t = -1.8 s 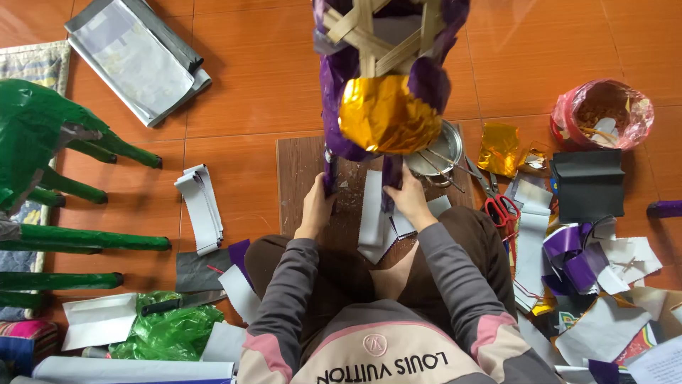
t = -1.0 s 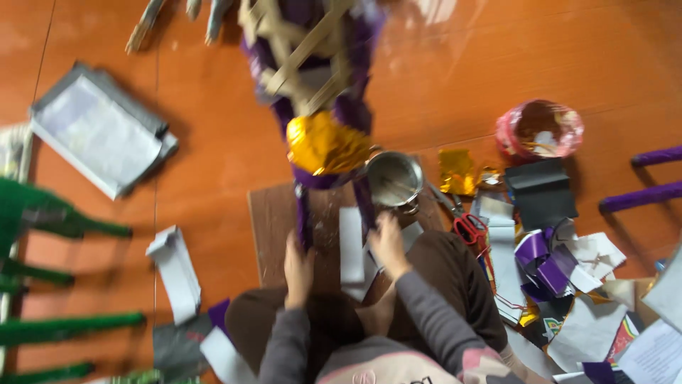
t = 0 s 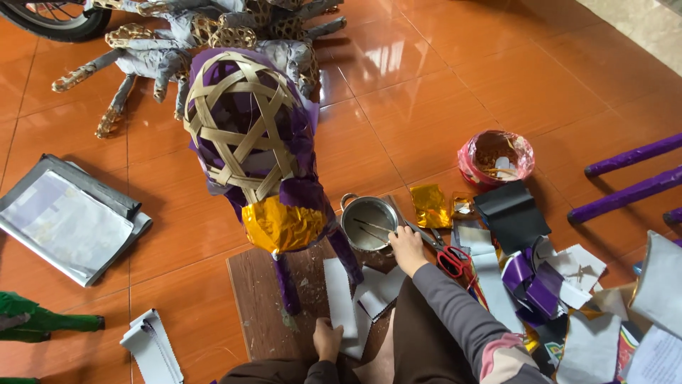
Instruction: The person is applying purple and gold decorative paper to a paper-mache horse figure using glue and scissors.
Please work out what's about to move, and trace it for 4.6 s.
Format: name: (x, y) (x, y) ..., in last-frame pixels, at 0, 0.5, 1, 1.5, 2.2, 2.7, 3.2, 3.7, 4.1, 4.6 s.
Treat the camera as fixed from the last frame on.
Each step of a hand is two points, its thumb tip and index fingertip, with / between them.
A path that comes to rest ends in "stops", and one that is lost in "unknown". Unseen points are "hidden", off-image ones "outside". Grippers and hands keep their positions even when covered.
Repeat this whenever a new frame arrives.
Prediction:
thin wooden glue stick: (378, 236) (380, 229) (370, 251) (345, 296) (338, 326) (329, 291) (311, 269) (330, 267) (332, 263) (329, 258)
purple paper strip with white back: (340, 298) (330, 308) (331, 300) (323, 291) stops
left hand: (342, 324)/(326, 319) (331, 330)/(333, 328) (336, 321)/(339, 310) (329, 316)/(332, 306) (330, 315)/(338, 311) stops
right hand: (393, 246)/(391, 236) (389, 239)/(386, 237) (384, 264)/(379, 254) (389, 307)/(381, 306) (381, 340)/(372, 333) (369, 314)/(360, 301) (337, 285)/(332, 278) (350, 286)/(343, 276) (358, 289)/(351, 279) (357, 288)/(343, 271)

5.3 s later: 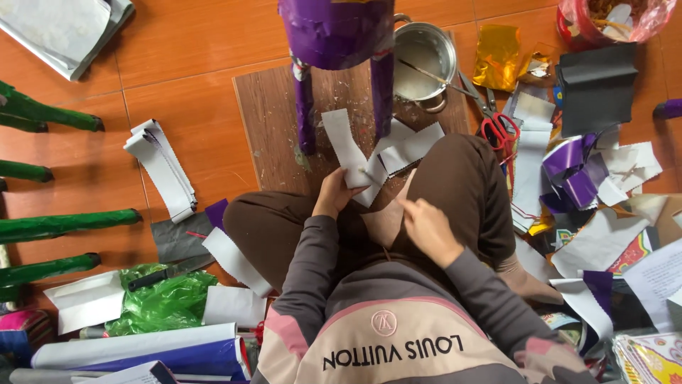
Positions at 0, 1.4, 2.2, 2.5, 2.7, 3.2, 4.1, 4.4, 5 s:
thin wooden glue stick: (384, 188) (424, 112) stops
purple paper strip with white back: (345, 147) (351, 194) (410, 25) hidden outside outside outside outside outside
left hand: (344, 169)/(354, 165) (327, 183)/(348, 179) (159, 68)/(154, 61) unknown
right hand: (408, 215)/(399, 202) (376, 204)/(369, 201) outside unknown

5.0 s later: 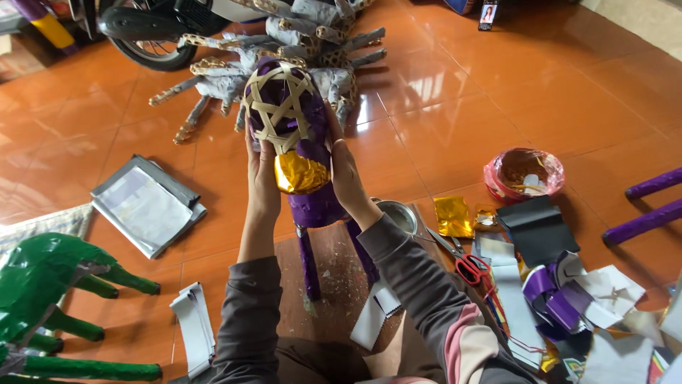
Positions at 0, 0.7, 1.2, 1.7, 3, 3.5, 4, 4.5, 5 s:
thin wooden glue stick: (394, 245) (394, 245) (394, 245) (394, 245) (391, 248) (397, 263) (349, 286) (357, 319) (360, 310)
purple paper strip with white back: (371, 319) (371, 319) (371, 319) (371, 309) (366, 315) (344, 304) (344, 298) stops
left hand: (264, 138)/(252, 110) (278, 136)/(275, 116) (290, 248)/(282, 247) (338, 332)/(342, 329) (345, 329)/(344, 326) (345, 329)/(347, 326) (353, 328)/(354, 317) (350, 327)/(357, 328) (346, 324)/(355, 322)
right hand: (342, 138)/(328, 103) (366, 140)/(340, 116) (383, 259)/(378, 255) (363, 339)/(360, 330) (406, 268)/(407, 265) (418, 294)/(407, 293) (379, 302)/(371, 293) (392, 338)/(385, 331) (391, 337)/(386, 327)

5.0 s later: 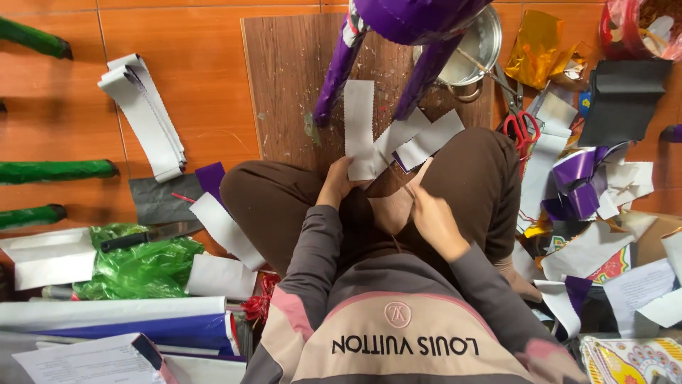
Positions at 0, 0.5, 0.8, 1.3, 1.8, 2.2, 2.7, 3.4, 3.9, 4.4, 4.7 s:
thin wooden glue stick: (394, 171) (360, 111) (377, 125) (381, 116) (383, 112) (392, 113) (412, 190) (450, 105) (459, 86) stops
purple paper strip with white back: (359, 129) (357, 132) (359, 132) (357, 132) (356, 132) (357, 135) (393, 132) (375, 151) (400, 163) (492, 207) hidden
left hand: (351, 157)/(359, 154) (349, 158)/(360, 155) (351, 158)/(360, 156) (350, 159)/(360, 156) (350, 158)/(360, 156) (349, 159)/(359, 157) (377, 127)/(388, 120) (362, 149)/(371, 134) (365, 147)/(380, 144) (325, 160)/(327, 151) unknown
right hand: (416, 200)/(411, 186) (376, 141)/(368, 125) (396, 157)/(387, 143) (394, 147)/(385, 129) (396, 150)/(387, 127) (403, 151)/(400, 127) (435, 223)/(433, 208) (460, 138)/(460, 125) (414, 178)/(413, 174) (681, 166)/(641, 153) unknown

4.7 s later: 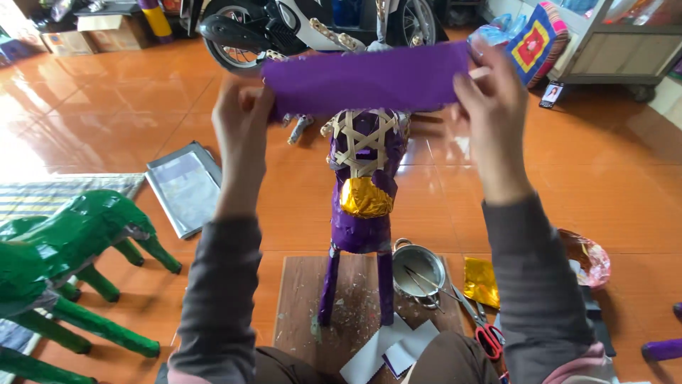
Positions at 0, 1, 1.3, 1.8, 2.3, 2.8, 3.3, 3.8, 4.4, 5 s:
thin wooden glue stick: (420, 285) (420, 285) (420, 285) (420, 285) (420, 285) (420, 285) (420, 285) (420, 285) (422, 289) (422, 300)
purple paper strip with white back: (365, 81) (360, 95) (365, 100) (361, 97) (363, 95) hidden hidden hidden (345, 108) hidden
purple paper strip with white back: (370, 356) (370, 356) (370, 356) (370, 356) (370, 356) (370, 356) (380, 349) (385, 349) (382, 358) (366, 354)
left hand: (269, 95)/(267, 95) (337, 134)/(348, 125) (344, 141)/(351, 132) (335, 149)/(350, 144) (328, 160)/(353, 149) (303, 260)/(311, 252) (343, 358)/(347, 355) (372, 357)/(360, 358) (365, 368)/(365, 357) (337, 355)/(344, 345)
right hand: (460, 83)/(460, 73) (408, 125)/(398, 118) (408, 138)/(397, 125) (400, 155)/(393, 140) (416, 163)/(410, 131) (410, 291)/(399, 283) (359, 374)/(363, 357) (370, 374)/(369, 366) (428, 305)/(427, 299) (429, 316)/(422, 317)

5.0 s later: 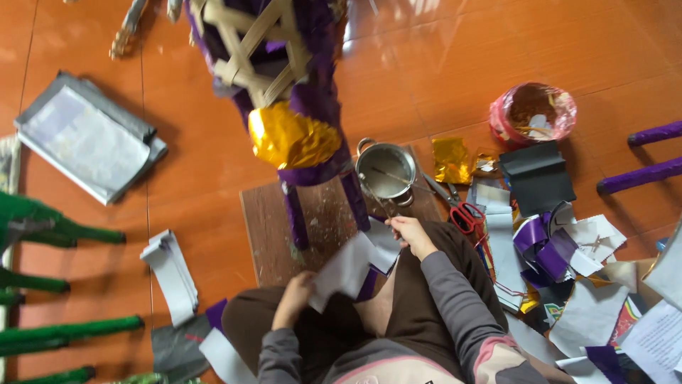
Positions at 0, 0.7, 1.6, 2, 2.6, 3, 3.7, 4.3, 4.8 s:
thin wooden glue stick: (382, 207) (329, 252) (347, 280) (304, 224) (306, 228) (312, 227) (325, 217) (372, 201) (362, 199)
purple paper strip with white back: (341, 272) (315, 253) (315, 239) (315, 242) (315, 243) (317, 243) (316, 245) (309, 241) (303, 272)
left hand: (314, 285)/(318, 273) (319, 276)/(319, 270) (321, 265)/(329, 262) (322, 268)/(331, 263) (321, 268)/(331, 264) (323, 269)/(330, 265) (322, 270)/(331, 267) (312, 263)/(321, 258) (298, 268)/(306, 259)
right hand: (391, 220)/(385, 223) (349, 266)/(345, 255) (377, 299)/(373, 293) (329, 243)/(322, 233) (333, 251)/(323, 240) (340, 250)/(331, 239) (346, 242)/(339, 228) (391, 227)/(388, 214) (325, 279)/(317, 274)

